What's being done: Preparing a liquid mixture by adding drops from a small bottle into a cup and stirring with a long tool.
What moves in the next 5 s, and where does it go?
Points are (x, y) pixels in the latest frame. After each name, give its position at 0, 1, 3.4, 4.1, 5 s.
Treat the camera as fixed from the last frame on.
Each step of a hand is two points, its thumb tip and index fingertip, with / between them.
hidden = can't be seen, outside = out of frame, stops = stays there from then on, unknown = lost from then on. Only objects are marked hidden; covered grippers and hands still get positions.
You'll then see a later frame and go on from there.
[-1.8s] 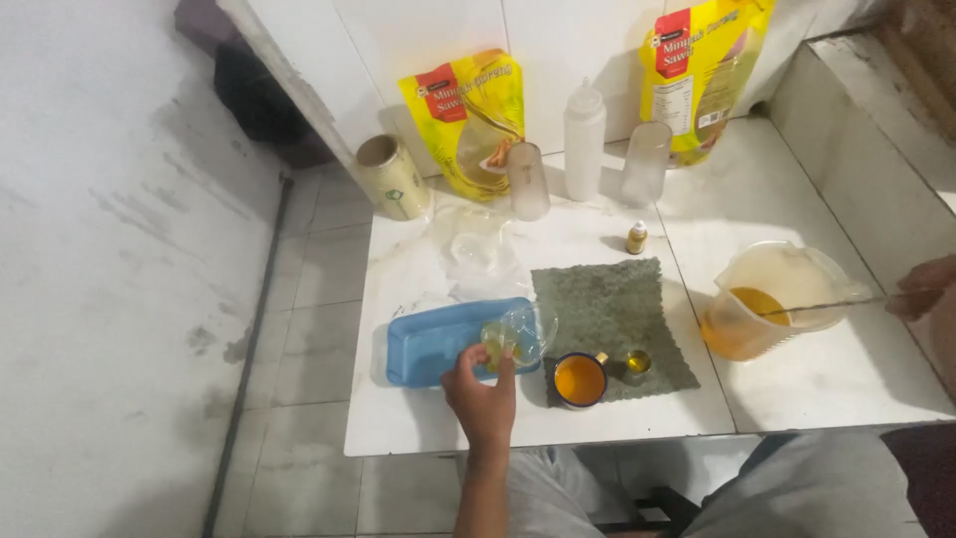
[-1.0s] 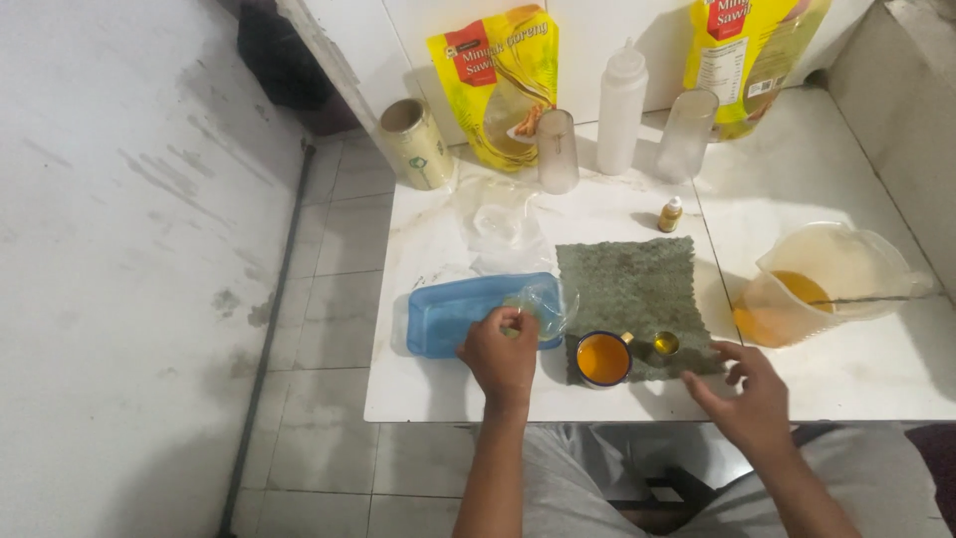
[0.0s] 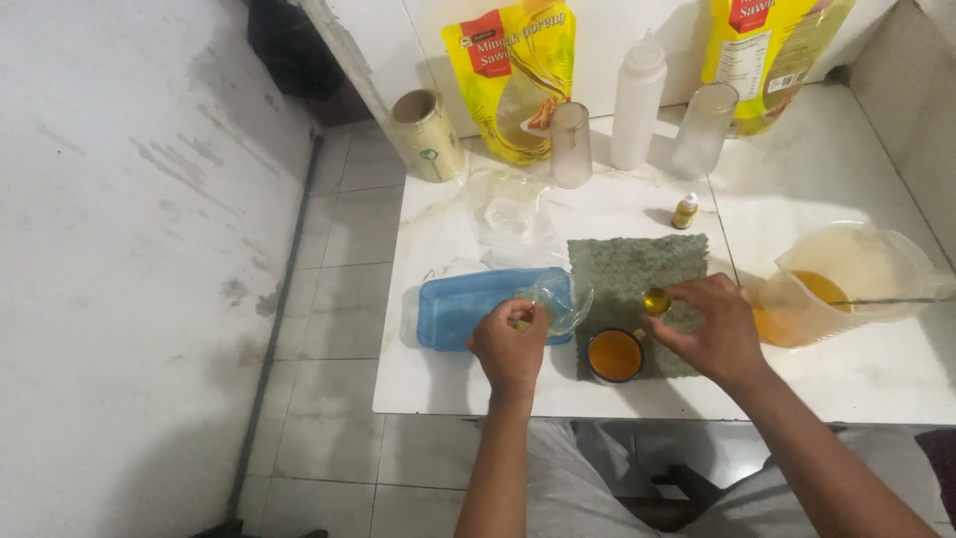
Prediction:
small metal measuring cup: (656, 303) (558, 305) (663, 329) stops
long twisted bar spoon with fork end: (872, 302) (872, 302) (831, 395) (748, 401) (739, 396)
left hand: (541, 311)/(537, 310) (541, 307)/(538, 305) (631, 373)/(586, 334) stops
right hand: (651, 316)/(662, 296) (570, 319)/(582, 309) outside/(903, 423) (802, 385)/(748, 398) (803, 386)/(755, 396)

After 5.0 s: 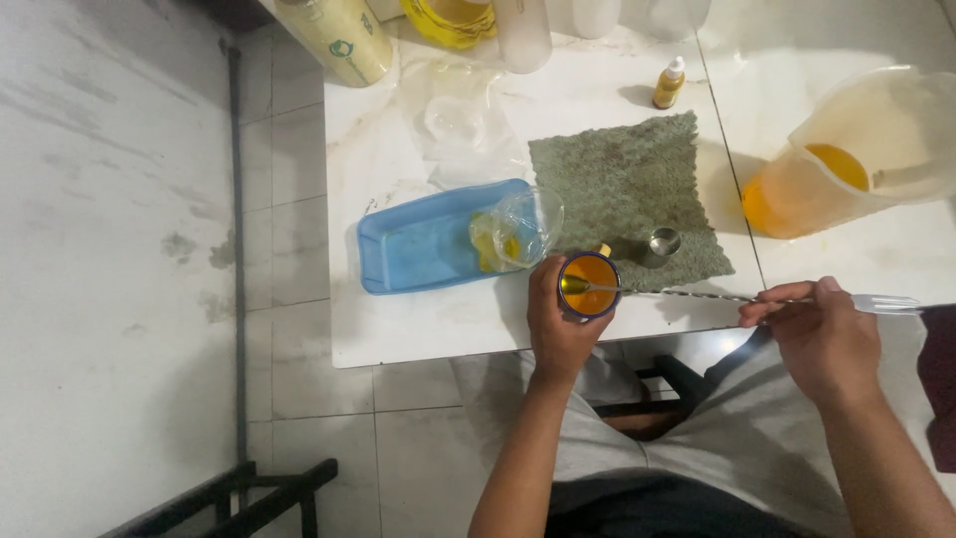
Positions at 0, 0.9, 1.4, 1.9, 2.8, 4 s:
long twisted bar spoon with fork end: (742, 299) (814, 277) (836, 274) (820, 307) (752, 321) (834, 281)
right hand: (818, 281)/(762, 299) (953, 307)/(902, 280) (944, 322)/(935, 292) (912, 398)/(881, 341) (834, 298)/(762, 322) outside/(909, 316)

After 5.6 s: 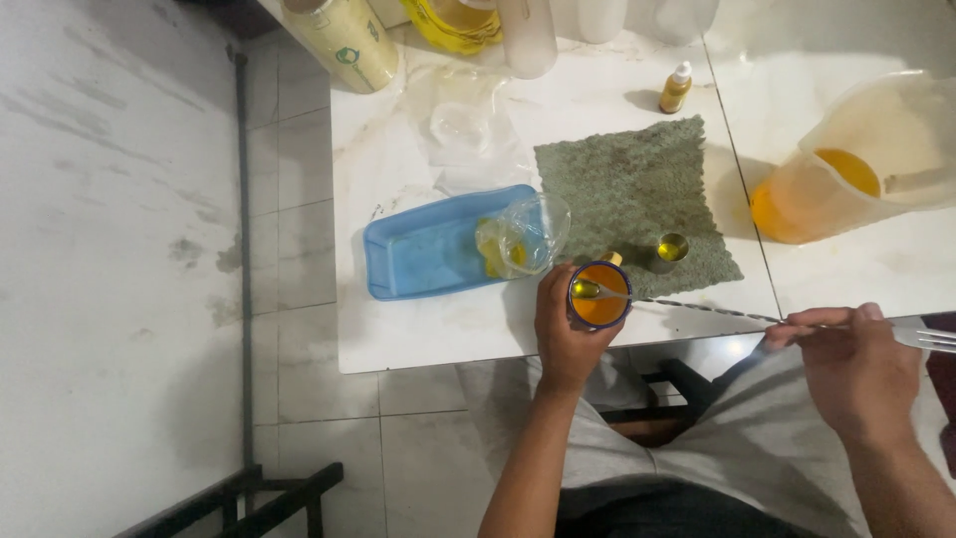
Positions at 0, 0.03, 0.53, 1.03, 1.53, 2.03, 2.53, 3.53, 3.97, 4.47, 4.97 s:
long twisted bar spoon with fork end: (763, 318) (764, 317) (840, 283) (807, 309) (762, 345) (752, 328) (788, 310) (822, 321) (758, 351) (751, 329) (779, 313)
right hand: (861, 305)/(794, 318) (866, 304)/(800, 318) outside/(921, 297) unknown

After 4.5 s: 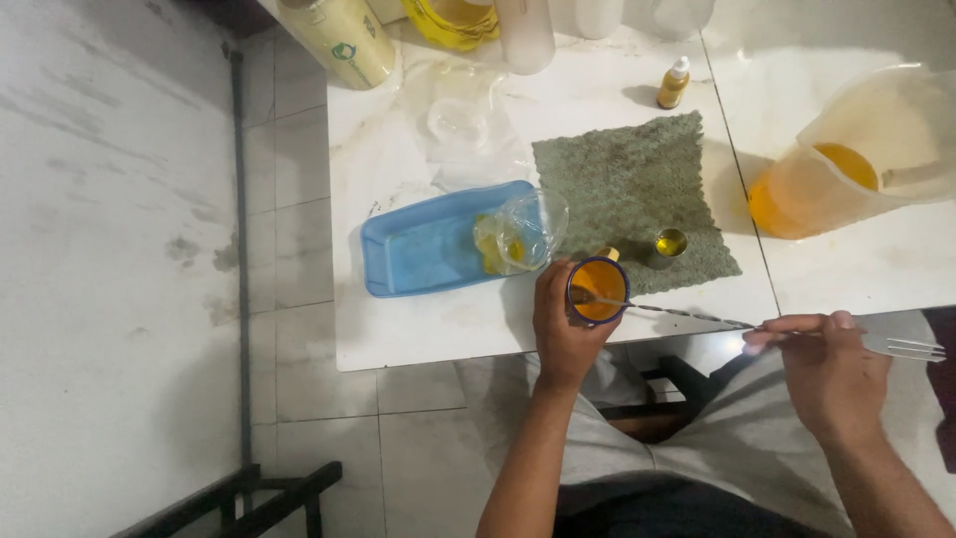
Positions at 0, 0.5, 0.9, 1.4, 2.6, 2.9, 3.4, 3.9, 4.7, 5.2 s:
long twisted bar spoon with fork end: (751, 326) (779, 310) (839, 285) (828, 312) (751, 323) (761, 317) (826, 291) (834, 303) (753, 347) (748, 329)
right hand: (835, 313)/(770, 328) (899, 305)/(826, 316) outside/(921, 303) (943, 431)/(885, 347) (833, 311)/(773, 325) (859, 307)/(797, 321) outside/(910, 304) outside/(907, 345) (826, 340)/(763, 357) (832, 321)/(775, 332)

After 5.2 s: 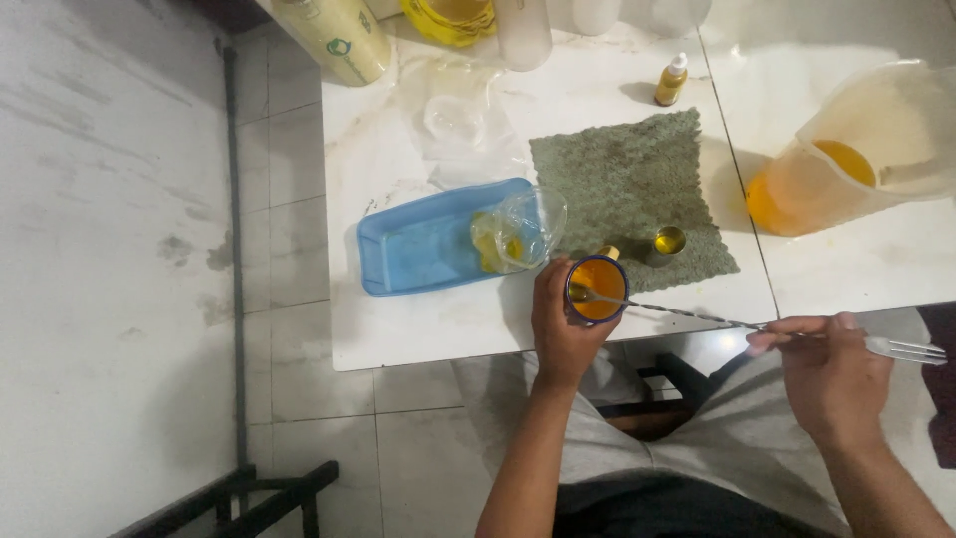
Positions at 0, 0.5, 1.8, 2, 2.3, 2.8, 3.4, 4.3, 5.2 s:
long twisted bar spoon with fork end: (750, 326) (803, 299) (753, 350) (753, 350) (751, 323) (805, 296) (832, 295) (753, 349) (788, 306)
right hand: (834, 318)/(777, 329) (940, 309)/(870, 314) (844, 361)/(776, 357) (825, 347)/(763, 353) (838, 312)/(776, 328) (942, 302)/(871, 311) outside/(896, 336) (823, 349)/(758, 348) (922, 311)/(849, 319)

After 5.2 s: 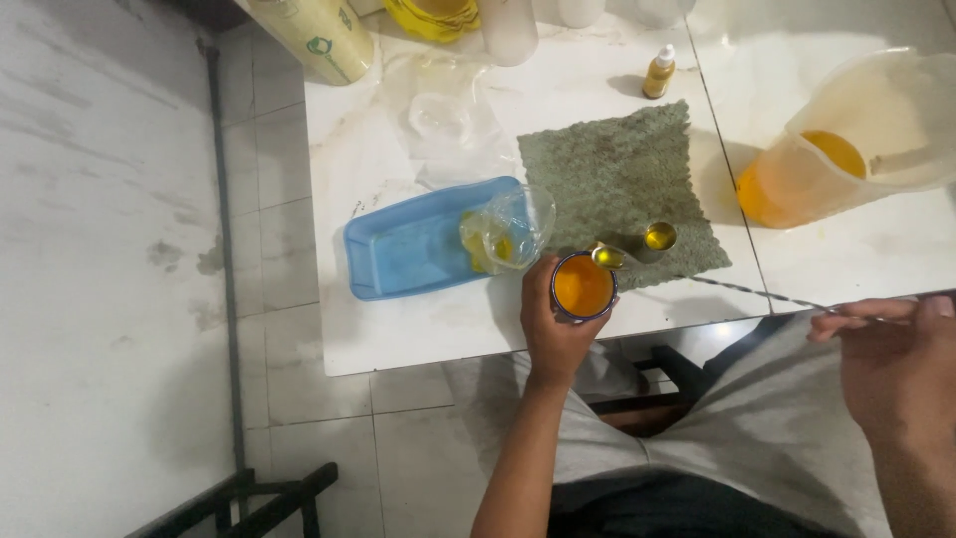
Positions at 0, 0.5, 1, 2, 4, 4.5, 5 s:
blue-rimmed enamel mug: (583, 287) (583, 287) (585, 287) (586, 285) (598, 271) stops
long twisted bar spoon with fork end: (786, 299) (827, 281) (808, 289) (756, 310) (938, 143) (925, 152) (925, 152)
left hand: (614, 299)/(555, 259) (616, 301)/(556, 260) (616, 301)/(558, 262) (614, 299)/(557, 258) (594, 315)/(564, 299) (513, 231)/(480, 225) (506, 233)/(495, 229)
right hand: (921, 301)/(848, 310) (955, 318)/(899, 323) unknown

